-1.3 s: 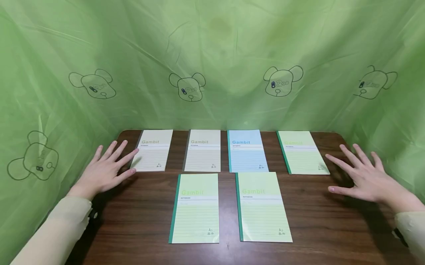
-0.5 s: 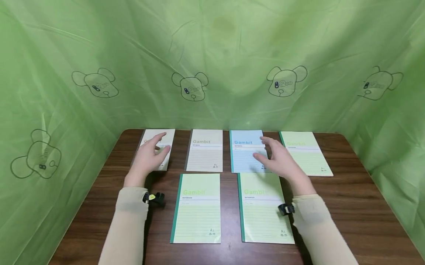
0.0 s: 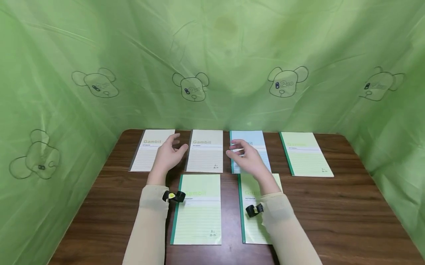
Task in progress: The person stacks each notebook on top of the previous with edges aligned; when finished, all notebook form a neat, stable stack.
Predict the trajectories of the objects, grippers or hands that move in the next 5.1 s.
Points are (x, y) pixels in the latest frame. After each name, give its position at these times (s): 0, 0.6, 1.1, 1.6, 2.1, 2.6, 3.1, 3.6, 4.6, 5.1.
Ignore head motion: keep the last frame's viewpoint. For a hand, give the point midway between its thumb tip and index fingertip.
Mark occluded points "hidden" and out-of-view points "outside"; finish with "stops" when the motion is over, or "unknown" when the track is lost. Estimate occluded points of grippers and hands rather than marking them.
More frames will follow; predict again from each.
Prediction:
grey notebook: (205, 151) (205, 151) (205, 150) (206, 150) (206, 145) (206, 142) (214, 142) (227, 141) (253, 149) (251, 151)
left hand: (180, 139) (186, 147) (186, 148) (188, 147) (189, 144) (188, 141) (194, 144) (207, 144) (233, 154) (231, 156)
right hand: (228, 147) (217, 157) (217, 157) (219, 154) (219, 152) (222, 148) (231, 147) (244, 146) (268, 154) (266, 157)

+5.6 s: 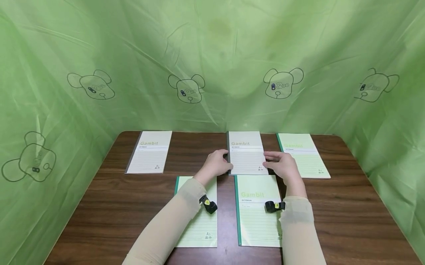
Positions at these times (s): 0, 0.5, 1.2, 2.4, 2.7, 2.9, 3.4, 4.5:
grey notebook: (246, 152) (245, 152) (237, 150) stops
light green notebook: (202, 218) (202, 218) (202, 218) (185, 210) (187, 204) (187, 197) (189, 185) (215, 151)
left hand: (229, 158) (228, 159) (206, 162) (175, 196) (177, 192) (177, 187) (175, 176) (201, 146)
right hand: (264, 158) (264, 158) (237, 160) (213, 200) (211, 200) (211, 196) (211, 189) (237, 156)

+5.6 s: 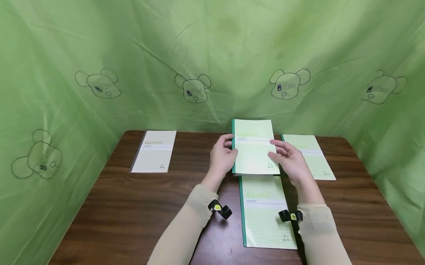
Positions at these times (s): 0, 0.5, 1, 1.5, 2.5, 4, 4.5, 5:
left hand: (234, 142) (237, 147) (237, 151) (235, 153) (234, 155) (237, 156) stops
right hand: (270, 147) (272, 152) (272, 153) (271, 155) (269, 158) stops

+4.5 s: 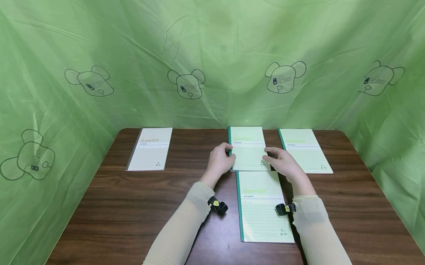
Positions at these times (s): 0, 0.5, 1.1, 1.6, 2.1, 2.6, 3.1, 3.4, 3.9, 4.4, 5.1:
light green notebook: (263, 205) (263, 205) (263, 205) (263, 205) (263, 205) (258, 206) (260, 203) (257, 202) (247, 179) (251, 159) (247, 137)
left hand: (232, 151) (234, 150) (228, 153) (227, 178) (231, 194) (232, 188) (237, 187) (238, 187) (229, 167) (235, 156) (232, 138)
right hand: (264, 153) (264, 153) (269, 158) (282, 180) (279, 192) (273, 193) (272, 187) (270, 188) (269, 177) (269, 157) (268, 141)

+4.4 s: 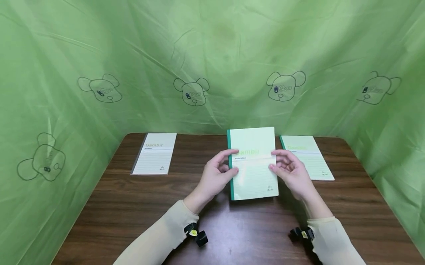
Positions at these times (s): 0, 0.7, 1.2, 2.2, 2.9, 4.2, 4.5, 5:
light green notebook: (253, 163) (249, 143) (249, 147) (252, 150) stops
left hand: (237, 160) (234, 143) (231, 146) (233, 152) (233, 152) (236, 148) (248, 147) (283, 155)
right hand: (271, 162) (269, 146) (266, 150) (267, 154) (266, 157) (280, 153) (301, 151) (324, 156)

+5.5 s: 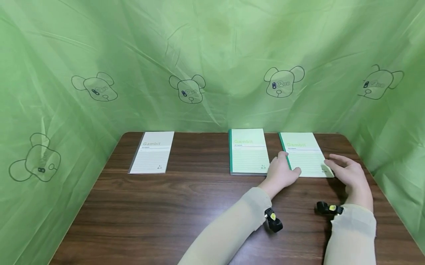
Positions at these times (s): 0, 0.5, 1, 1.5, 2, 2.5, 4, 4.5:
light green notebook: (305, 154) (306, 154) (305, 157) (302, 148) (295, 142) (283, 137) (256, 136) (257, 144)
left hand: (293, 161) (295, 162) (297, 162) (290, 156) (282, 151) (269, 147) (242, 147) (243, 154)
right hand: (331, 158) (330, 158) (326, 161) (320, 159) (315, 152) (302, 147) (273, 147) (272, 155)

